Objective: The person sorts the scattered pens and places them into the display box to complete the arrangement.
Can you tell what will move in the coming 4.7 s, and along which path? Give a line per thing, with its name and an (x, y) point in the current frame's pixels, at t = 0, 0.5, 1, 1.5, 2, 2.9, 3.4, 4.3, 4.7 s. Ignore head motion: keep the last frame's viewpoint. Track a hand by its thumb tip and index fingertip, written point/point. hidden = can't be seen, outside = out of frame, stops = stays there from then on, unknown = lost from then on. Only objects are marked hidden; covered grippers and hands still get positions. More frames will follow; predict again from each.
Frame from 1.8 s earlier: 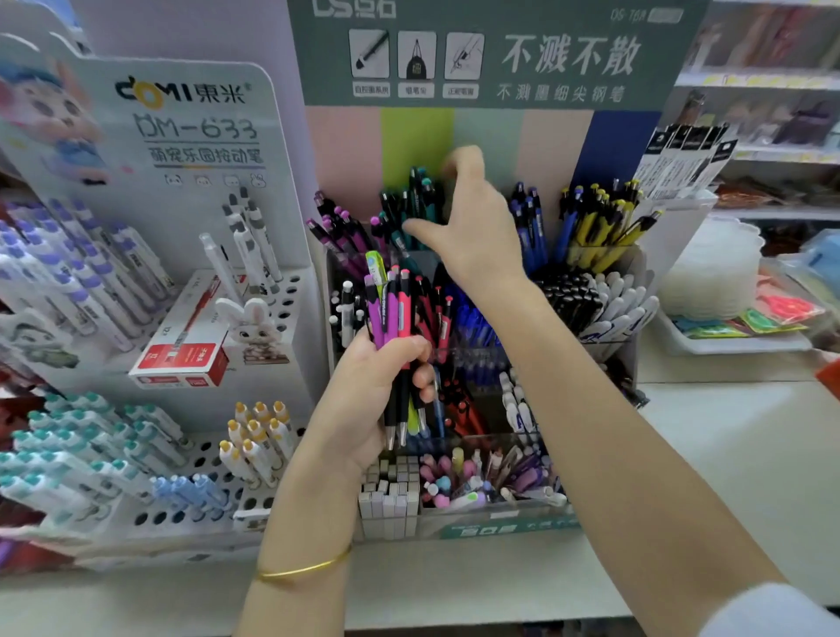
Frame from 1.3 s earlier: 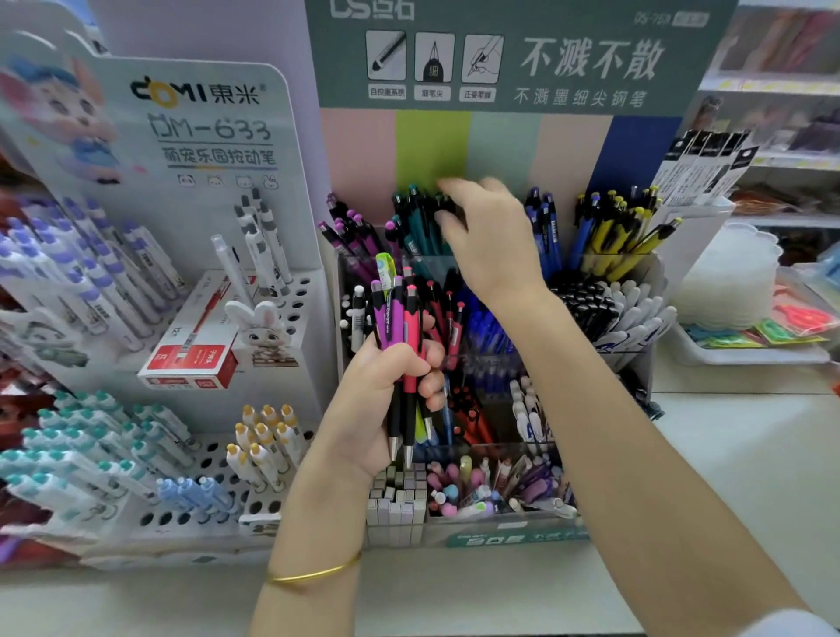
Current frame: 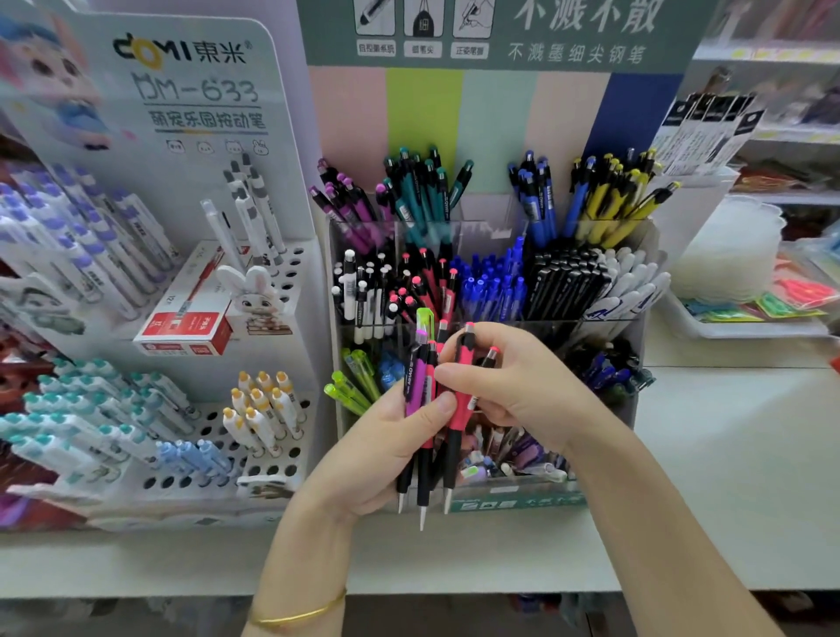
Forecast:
bunch of pink and black pens: (449, 418) (441, 416) (438, 393) (474, 311) (441, 252) (411, 296) hidden hidden hidden
lime green pen: (425, 391) (415, 397) (412, 381) (384, 372) (368, 372) (321, 381) (324, 385) (357, 355) (361, 390)
bunch of purple and black pens: (412, 414) (403, 410) (394, 390) (364, 379) (349, 376) (301, 388) (304, 395) (264, 410) (300, 414)
left hand: (458, 399)/(475, 382) (459, 395)/(466, 382) (430, 355)/(443, 379) (399, 345)/(421, 363) (382, 349)/(403, 365) (340, 361)/(364, 369) (345, 368)/(366, 375) (295, 378)/(316, 385) (346, 393)/(344, 404)
right hand: (432, 370)/(440, 365) (415, 373)/(420, 324) (420, 338)/(428, 335) (481, 259)/(478, 276) (428, 233)/(432, 222) (429, 299)/(430, 244) (440, 298)/(429, 255) (361, 313)/(361, 274) (382, 354)/(365, 336)

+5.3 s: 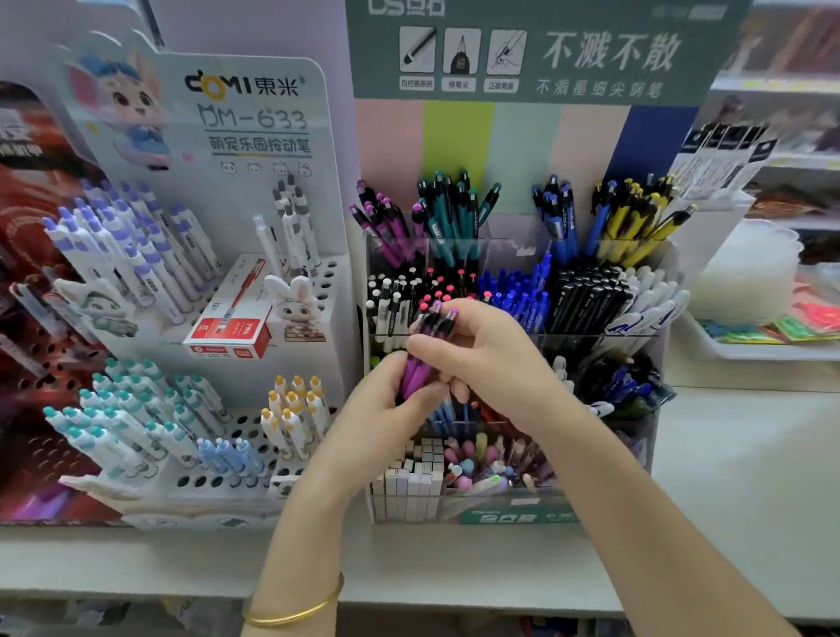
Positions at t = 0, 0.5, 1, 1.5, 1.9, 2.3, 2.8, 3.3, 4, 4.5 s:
bunch of purple and black pens: (419, 374) (406, 185) (391, 210) (397, 215) hidden hidden hidden hidden hidden hidden
left hand: (442, 379)/(439, 380) (365, 289)/(354, 268) (353, 265)/(346, 244) (357, 250)/(350, 223) (361, 210)/(351, 177) (423, 217)/(409, 161) (394, 196)/(396, 186) (393, 197)/(381, 170) (477, 305)/(489, 279) (500, 292)/(492, 269)
right hand: (411, 335)/(420, 344) (410, 147)/(412, 156) (366, 204)/(396, 180) (388, 179)/(400, 171) (417, 158)/(421, 129) (438, 207)/(441, 169) (458, 201)/(473, 179) (585, 234)/(555, 194) (555, 295)/(539, 284) (570, 231)/(554, 228)

